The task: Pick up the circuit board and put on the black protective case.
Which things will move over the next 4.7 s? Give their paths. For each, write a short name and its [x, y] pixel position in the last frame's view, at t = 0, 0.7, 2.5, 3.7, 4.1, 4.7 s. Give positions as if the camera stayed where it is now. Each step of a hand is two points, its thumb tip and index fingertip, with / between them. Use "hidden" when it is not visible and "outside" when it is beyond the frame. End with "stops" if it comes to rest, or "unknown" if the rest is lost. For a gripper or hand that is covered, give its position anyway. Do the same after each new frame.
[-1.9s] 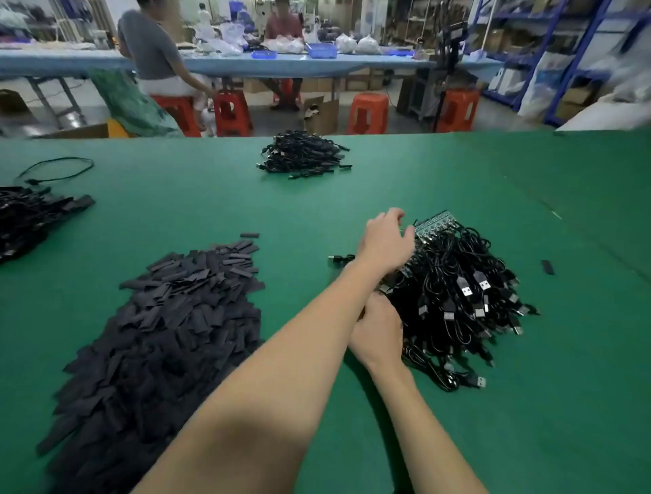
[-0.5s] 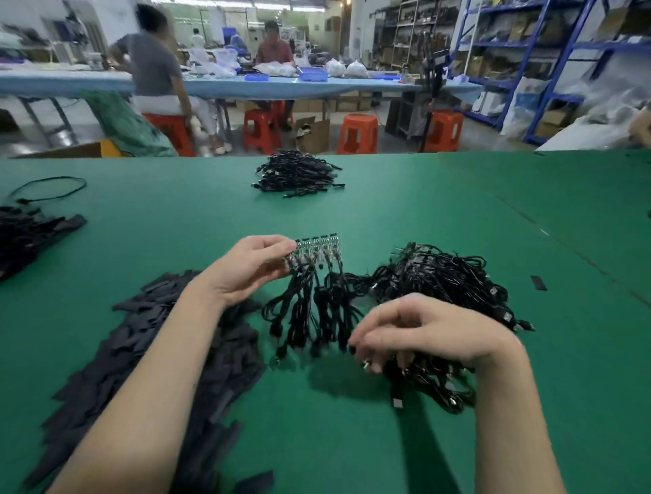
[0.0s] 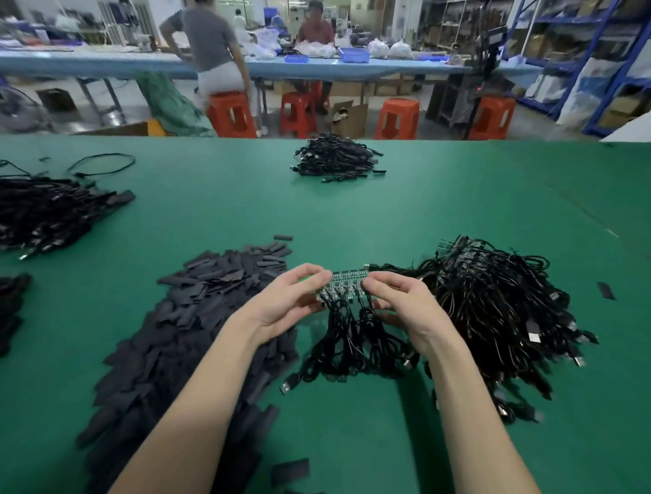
strip of circuit boards with black USB cables: [351, 331] [343, 345] [329, 346] stops
black protective sleeve: hidden hidden [281, 239] [352, 261] [352, 265] [354, 277]
left hand: [332, 278]/[330, 279] [357, 300]/[368, 292] [319, 287]/[320, 285] [320, 278]/[321, 278] [324, 282]/[327, 283] [331, 292]/[333, 291]
right hand: [360, 280]/[360, 279] [358, 291]/[354, 291] [289, 243]/[291, 243] [342, 265]/[343, 255] [342, 268]/[343, 261] [348, 284]/[345, 272]

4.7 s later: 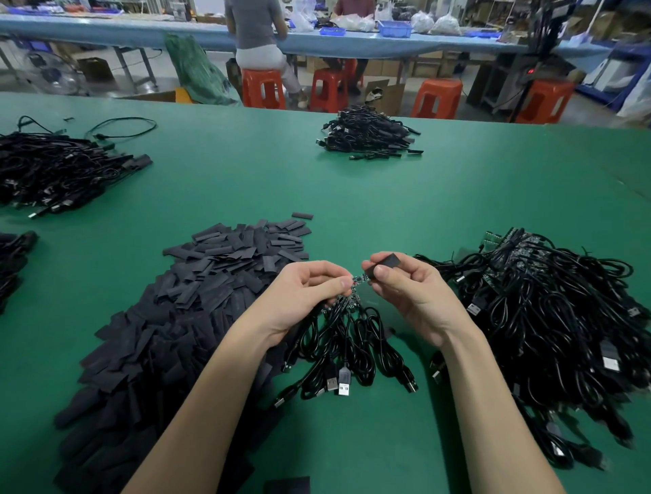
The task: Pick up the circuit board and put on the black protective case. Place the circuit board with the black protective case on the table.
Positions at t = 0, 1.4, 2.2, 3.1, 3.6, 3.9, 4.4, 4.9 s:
black USB cable with circuit board: [317, 311] [321, 306] [322, 303] [322, 299] [343, 272] [351, 262] [366, 215] [355, 220]
black protective sleeve: [382, 266] [374, 261] [368, 264] [360, 253] [377, 244] [393, 244] [393, 224] [388, 227]
left hand: [352, 281]/[355, 280] [351, 282]/[350, 275] [356, 284]/[352, 273] [351, 270]/[347, 265] [358, 283]/[345, 257] [343, 278]/[340, 264] [349, 216]/[356, 211] [366, 259]/[353, 253]
right hand: [374, 274]/[371, 259] [369, 261]/[365, 259] [363, 264]/[355, 260] [356, 254]/[361, 237] [373, 243]/[382, 226] [394, 237]/[393, 236] [351, 303]/[368, 297] [363, 294]/[362, 285]

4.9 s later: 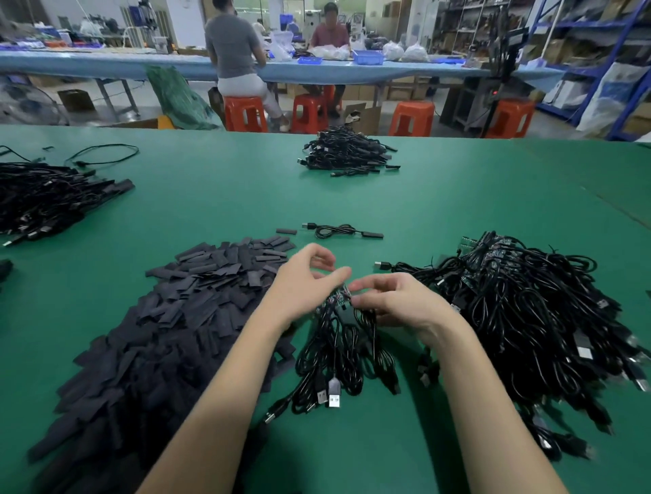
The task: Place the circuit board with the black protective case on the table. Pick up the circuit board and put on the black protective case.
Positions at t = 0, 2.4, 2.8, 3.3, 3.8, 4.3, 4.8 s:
black USB cable with circuit board: hidden [328, 301] [329, 296] [325, 302] [321, 306] [322, 311] [317, 322]
black protective sleeve: hidden [291, 226] [371, 262] [356, 254] [365, 244] [363, 250] [363, 270]
left hand: [349, 268]/[337, 263] [329, 276]/[327, 268] [335, 271]/[337, 267] [339, 277]/[340, 272] [337, 279]/[338, 273] [340, 283]/[338, 281] [344, 295]/[343, 287]
right hand: [348, 302]/[347, 293] [286, 220]/[289, 220] [377, 259]/[366, 260] [357, 252]/[362, 241] [365, 249]/[365, 235] [363, 255]/[362, 242] [365, 276]/[360, 259]

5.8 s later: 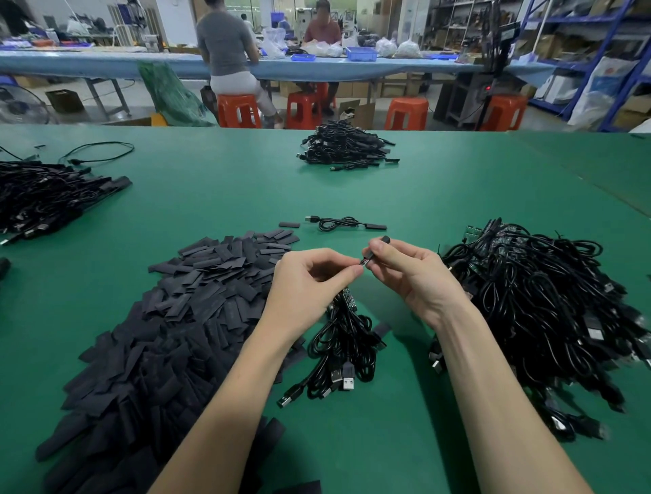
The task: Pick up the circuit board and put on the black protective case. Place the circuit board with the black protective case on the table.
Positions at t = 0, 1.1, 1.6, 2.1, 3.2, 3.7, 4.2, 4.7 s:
strip of circuit boards with black USB cables: [342, 343] [342, 343] [342, 343] [342, 343] [347, 343] [351, 335] [347, 329] [335, 336]
black USB cable with circuit board: [334, 295] [334, 284] [371, 251] [350, 226] [346, 218] stops
black protective sleeve: [376, 250] [361, 244] [397, 221] [376, 234] stops
left hand: [362, 269]/[362, 263] [357, 261]/[348, 253] [372, 263]/[361, 253] [339, 227]/[340, 223] [351, 275]/[339, 269] [337, 272]/[333, 254] [348, 270]/[352, 261] [331, 274]/[320, 264]
right hand: [374, 246]/[370, 247] [357, 240]/[359, 226] [399, 213]/[405, 207] [364, 247]/[364, 245] [352, 287]/[359, 272] [357, 280]/[363, 279] [354, 268]/[348, 266] [361, 253]/[360, 248]

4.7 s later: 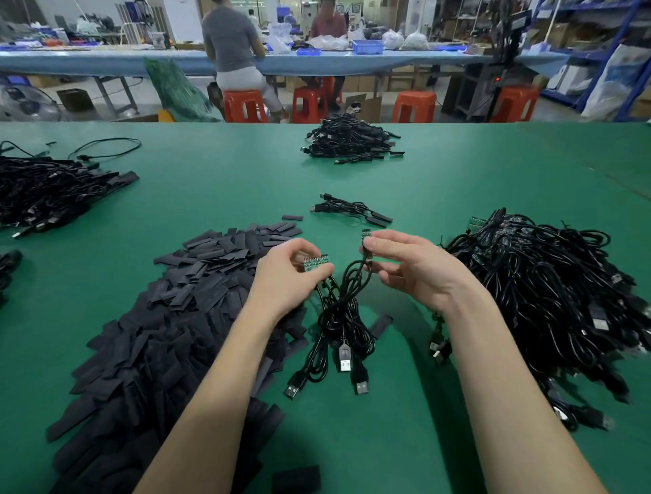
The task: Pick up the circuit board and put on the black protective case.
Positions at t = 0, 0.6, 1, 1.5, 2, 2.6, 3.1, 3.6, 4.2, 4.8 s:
black USB cable with circuit board: [354, 280] [318, 258] [312, 266] [316, 269] [316, 268] [310, 272] [307, 274] [320, 268] [324, 264] [321, 259]
black protective sleeve: [380, 326] [376, 327] [371, 263] [384, 220] [381, 227] [373, 238] [372, 244] [372, 237] [370, 233] [355, 228]
left hand: [331, 266]/[320, 256] [327, 230]/[326, 230] [340, 243]/[343, 244] [352, 250]/[344, 238] [355, 250]/[336, 241] [353, 261]/[336, 248] [347, 264]/[331, 251] [355, 249]/[343, 239] [355, 253]/[354, 247] [349, 249]/[337, 247]
right hand: [360, 243]/[360, 239] [377, 334]/[367, 316] [369, 262]/[376, 264] [381, 220]/[382, 216] [377, 230]/[376, 220] [372, 243]/[367, 229] [373, 252]/[369, 236] [367, 242]/[369, 232] [367, 236]/[364, 228] [352, 234]/[351, 220]

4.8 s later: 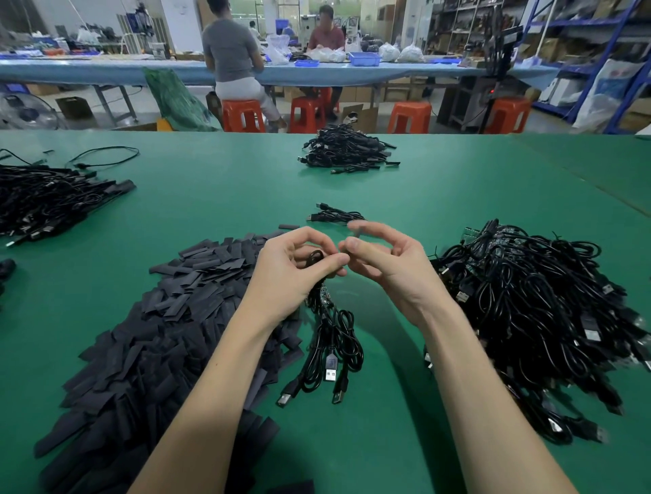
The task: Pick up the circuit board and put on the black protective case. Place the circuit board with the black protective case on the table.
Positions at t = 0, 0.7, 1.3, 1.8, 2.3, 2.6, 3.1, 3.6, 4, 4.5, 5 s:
strip of circuit boards with black USB cables: [332, 343] [332, 343] [332, 343] [330, 343] [341, 318] [345, 321] [340, 329] [331, 357] stops
black USB cable with circuit board: [317, 270] [339, 262] [353, 228] [342, 224] [342, 224] [342, 224] [342, 224] [342, 224] [342, 224] [342, 224] hidden
black USB cable with circuit board: hidden hidden hidden hidden hidden hidden hidden [370, 320] [361, 315] [367, 334] [366, 334]
black protective sleeve: [352, 239] [367, 229] [371, 237] [373, 235] [373, 235] [373, 235] [373, 235] [373, 235] [373, 235] [373, 235] hidden
left hand: [346, 260]/[334, 257] [350, 274]/[337, 252] [340, 233]/[347, 222] [341, 239]/[335, 232] [334, 261]/[328, 255] [340, 263]/[340, 256] [338, 270]/[351, 263] [351, 265]/[343, 261] [348, 268]/[344, 267] [351, 283]/[350, 280] [351, 279]/[351, 278]
right hand: [349, 244]/[348, 231] [360, 231]/[369, 217] [372, 247]/[370, 251] [317, 304]/[335, 303] [340, 270]/[342, 267] [344, 260]/[345, 261] [343, 268]/[341, 271] [353, 252]/[357, 251] [346, 224]/[343, 231] [296, 240]/[279, 238] [271, 240]/[277, 238]

